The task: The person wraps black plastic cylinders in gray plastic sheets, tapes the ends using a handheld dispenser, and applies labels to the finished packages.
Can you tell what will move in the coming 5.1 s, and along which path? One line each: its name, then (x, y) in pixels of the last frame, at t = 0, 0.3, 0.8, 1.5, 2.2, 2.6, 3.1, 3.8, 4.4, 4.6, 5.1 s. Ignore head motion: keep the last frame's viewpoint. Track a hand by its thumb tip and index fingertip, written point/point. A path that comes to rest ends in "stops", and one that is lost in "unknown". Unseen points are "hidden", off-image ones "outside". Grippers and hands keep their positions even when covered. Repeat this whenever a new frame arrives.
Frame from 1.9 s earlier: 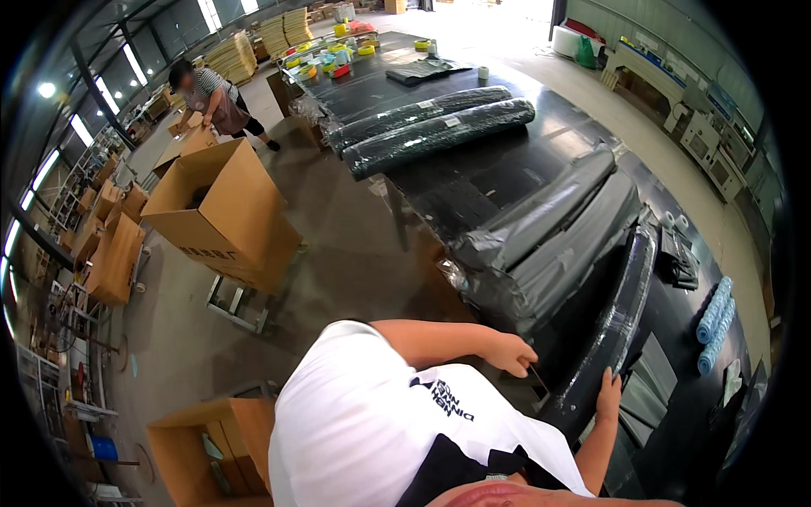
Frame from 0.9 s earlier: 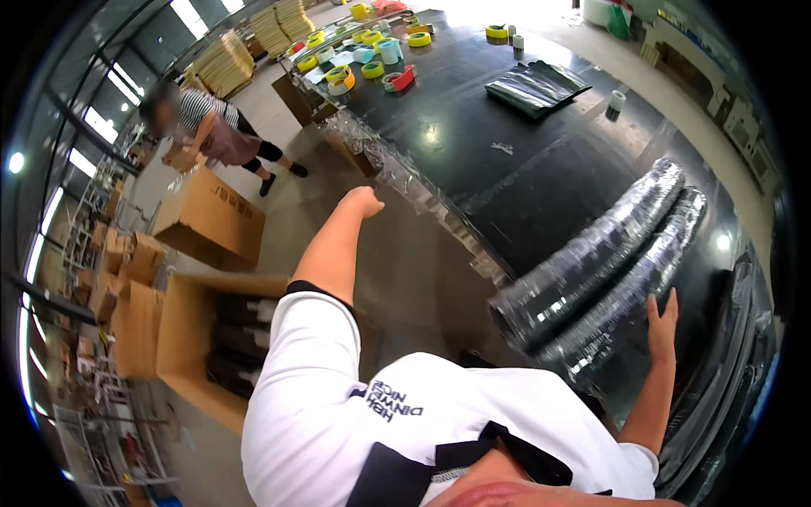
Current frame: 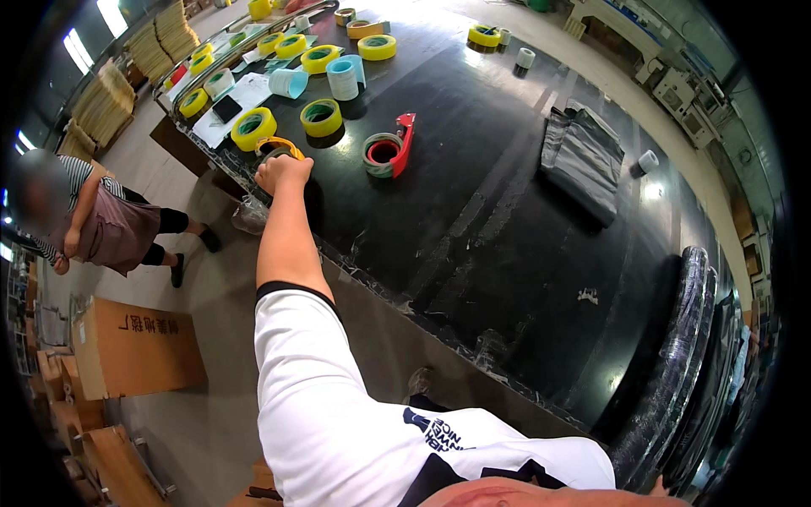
black film-wrapped roll: (708, 468) (708, 468) (708, 468) (708, 468) (708, 468) (708, 468) (708, 468) (695, 431) (698, 431) (700, 436) (703, 438)
yellow tape dispenser: (279, 155) (493, 155) hidden hidden hidden hidden hidden (727, 425) (734, 415) stops
left hand: (309, 160)/(289, 165) (505, 214)/(486, 196) unknown
right hand: (663, 475)/(672, 489) (681, 430)/(701, 422) unknown

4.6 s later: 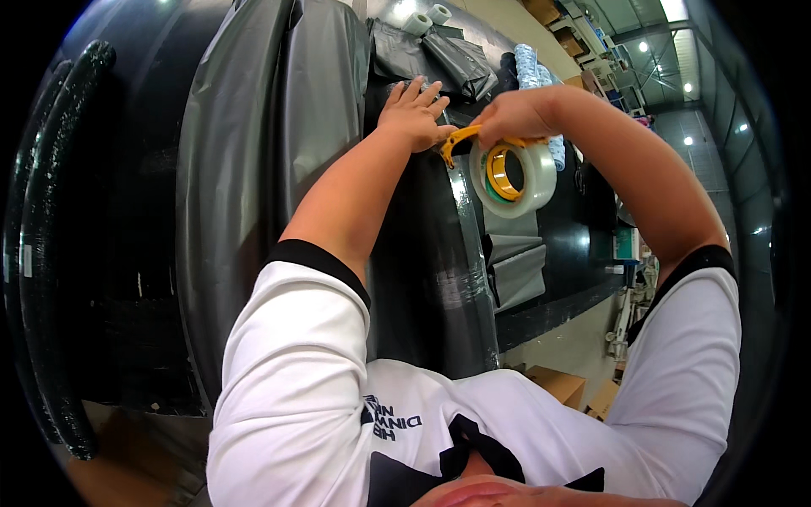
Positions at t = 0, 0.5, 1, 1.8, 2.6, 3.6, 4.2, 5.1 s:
black film-wrapped roll: (444, 247) (456, 250) (469, 249) (443, 241) (446, 273) (452, 307) (462, 295) (462, 295)
yellow tape dispenser: (503, 171) (521, 180) (543, 222) (544, 299) (552, 290) (567, 288) stops
gray plastic bag: (516, 260) (516, 260) (516, 260) (516, 260) (516, 260) (511, 256) (593, 332) (536, 236)
left hand: (449, 128)/(443, 97) (468, 148)/(464, 111) (482, 185)/(479, 139) (464, 155)/(455, 119) (471, 313)/(409, 284) (475, 329)/(428, 297) (504, 327)/(509, 291) (490, 107)/(479, 97)
right hand: (481, 147)/(475, 142) (497, 170)/(504, 163) (512, 220)/(529, 229) (558, 291)/(542, 283) (549, 288)/(549, 277) (510, 265)/(500, 246) (589, 339)/(593, 345) (524, 293)/(525, 292)

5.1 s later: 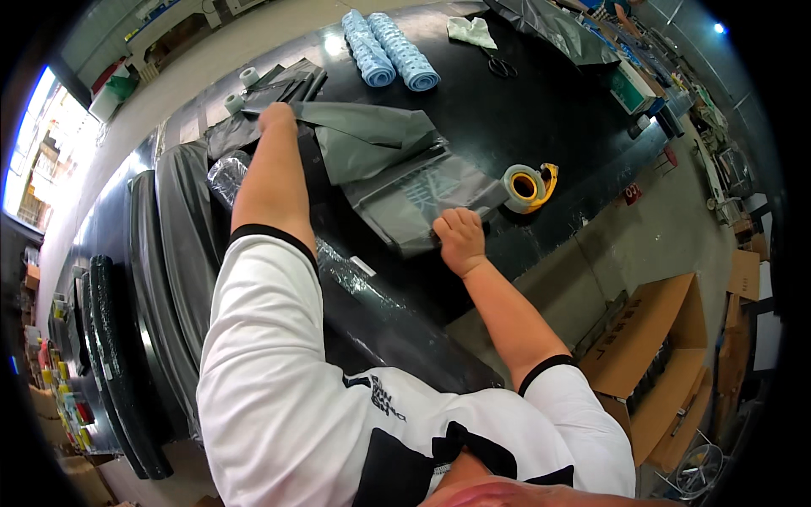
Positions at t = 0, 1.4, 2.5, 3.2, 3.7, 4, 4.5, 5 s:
black film-wrapped roll: (348, 289) (348, 289) (348, 289) (353, 288) (386, 301) hidden hidden hidden
gray plastic bag: (395, 171) (395, 181) (388, 28) (374, 207) (374, 207) (374, 207) (358, 178) (368, 159)
left hand: (298, 111)/(289, 112) (371, 178)/(372, 167) (298, 65)/(290, 57) (338, 281)/(335, 280) (399, 321)/(383, 308) (497, 408)/(502, 367) (428, 268)/(422, 255) (404, 250)/(404, 251)
right hand: (441, 234)/(440, 233) (410, 250)/(414, 238) (560, 33)/(534, 30) (429, 325)/(433, 301) (434, 351)/(435, 290) unknown

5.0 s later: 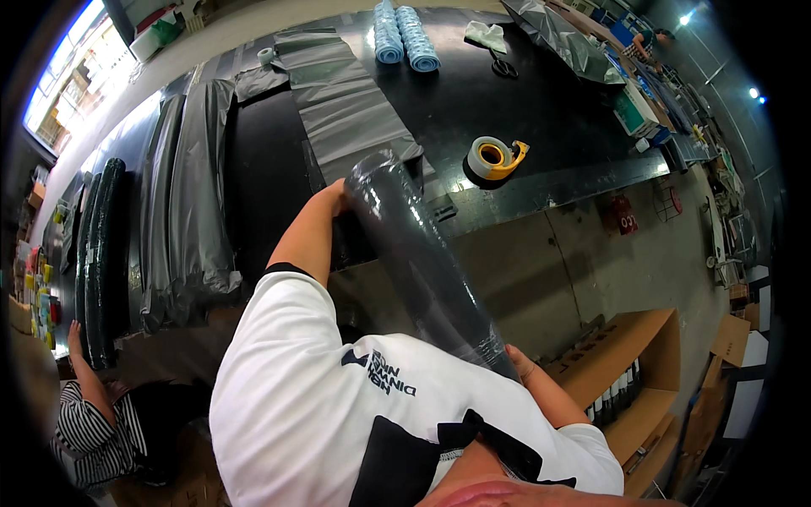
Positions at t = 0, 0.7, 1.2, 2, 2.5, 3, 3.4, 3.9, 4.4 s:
black film-wrapped roll: hidden hidden (429, 283) (367, 273) (277, 243) (287, 241) (289, 227) (294, 222) (294, 222)
gray plastic bag: (345, 108) (336, 115) (332, 137) (284, 141) (235, 121) (236, 131) (240, 131) (241, 139) (238, 149)
gray plastic bag: hidden hidden (370, 151) (370, 151) (370, 151) (359, 160) (360, 181) stops
left hand: (367, 195)/(368, 197) (343, 201)/(329, 187) (369, 223)/(354, 199) (272, 218)/(310, 211) (216, 191)/(238, 185) (250, 201)/(263, 207) (251, 198)/(243, 210) (251, 212)/(242, 202) (253, 227)/(251, 228)

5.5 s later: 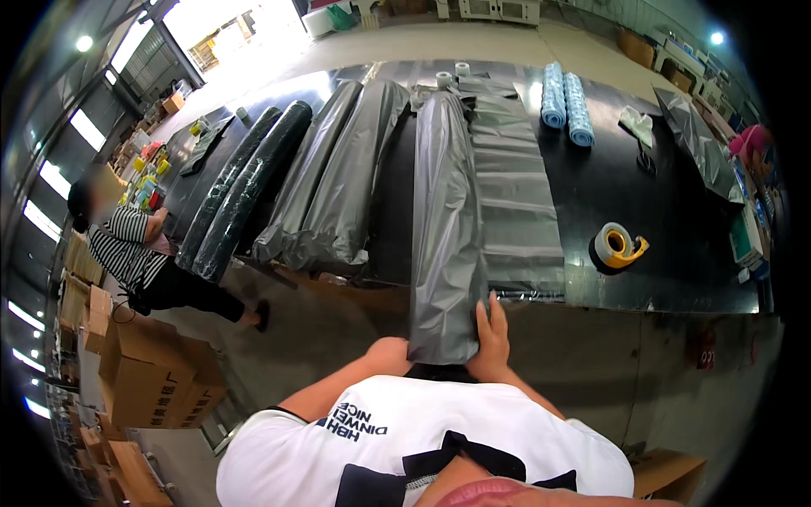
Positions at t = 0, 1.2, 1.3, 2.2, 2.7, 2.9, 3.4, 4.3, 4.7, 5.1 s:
gray plastic bag: (446, 228) (445, 268) (445, 269) (440, 259) (437, 234) (436, 223) (441, 213) (397, 168) (304, 170) (300, 182)
left hand: (413, 363)/(407, 359) (398, 368)/(393, 372) (397, 370)/(393, 372) (391, 331)/(417, 335) (395, 335)/(417, 338) (387, 318)/(404, 313) (411, 288)/(408, 286) (314, 236)/(324, 218) (225, 216)/(243, 212) (245, 267)/(259, 273)
right hand: (467, 332)/(481, 299) (396, 366)/(395, 358) (397, 367)/(395, 360) (522, 458)/(529, 454) (477, 346)/(459, 338) (489, 323)/(481, 317) (480, 282)/(483, 280) (379, 182)/(358, 186) (274, 179)/(285, 179) (251, 229)/(258, 216)

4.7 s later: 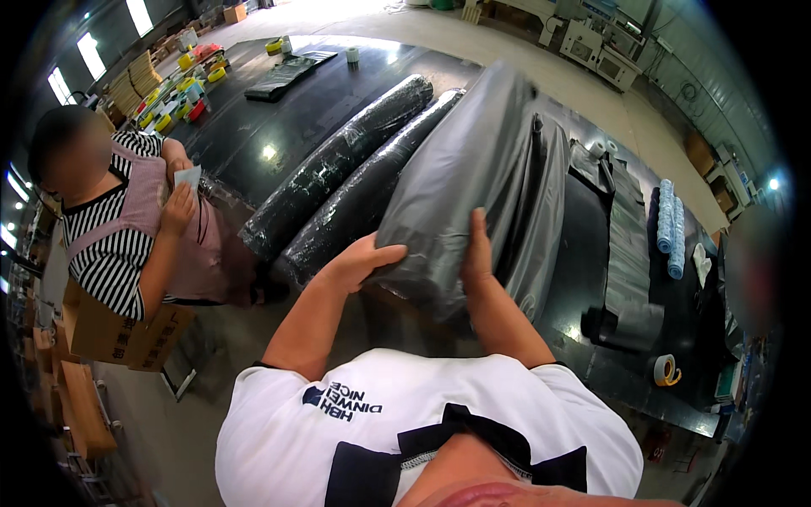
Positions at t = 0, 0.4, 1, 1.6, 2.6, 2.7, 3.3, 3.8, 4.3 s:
gray plastic bag: (459, 184) (434, 188) (472, 175) stops
gray plastic bag: (629, 247) (629, 247) (629, 247) (629, 247) (653, 237) (653, 252) (637, 252) (642, 331) (633, 335)
black film-wrapped roll: (361, 190) (361, 190) (374, 194) (605, 209) hidden hidden hidden hidden hidden
left hand: (407, 252)/(413, 241) (349, 288)/(360, 295) (335, 328)/(283, 292) (581, 374)/(570, 287) (625, 286)/(627, 281) (621, 318)/(626, 312) (619, 285)/(614, 271) (602, 390)/(606, 381) (595, 391)/(608, 371)
right hand: (475, 214)/(468, 208) (387, 249)/(393, 227) (424, 182)/(378, 187) (679, 269)/(666, 229) unknown

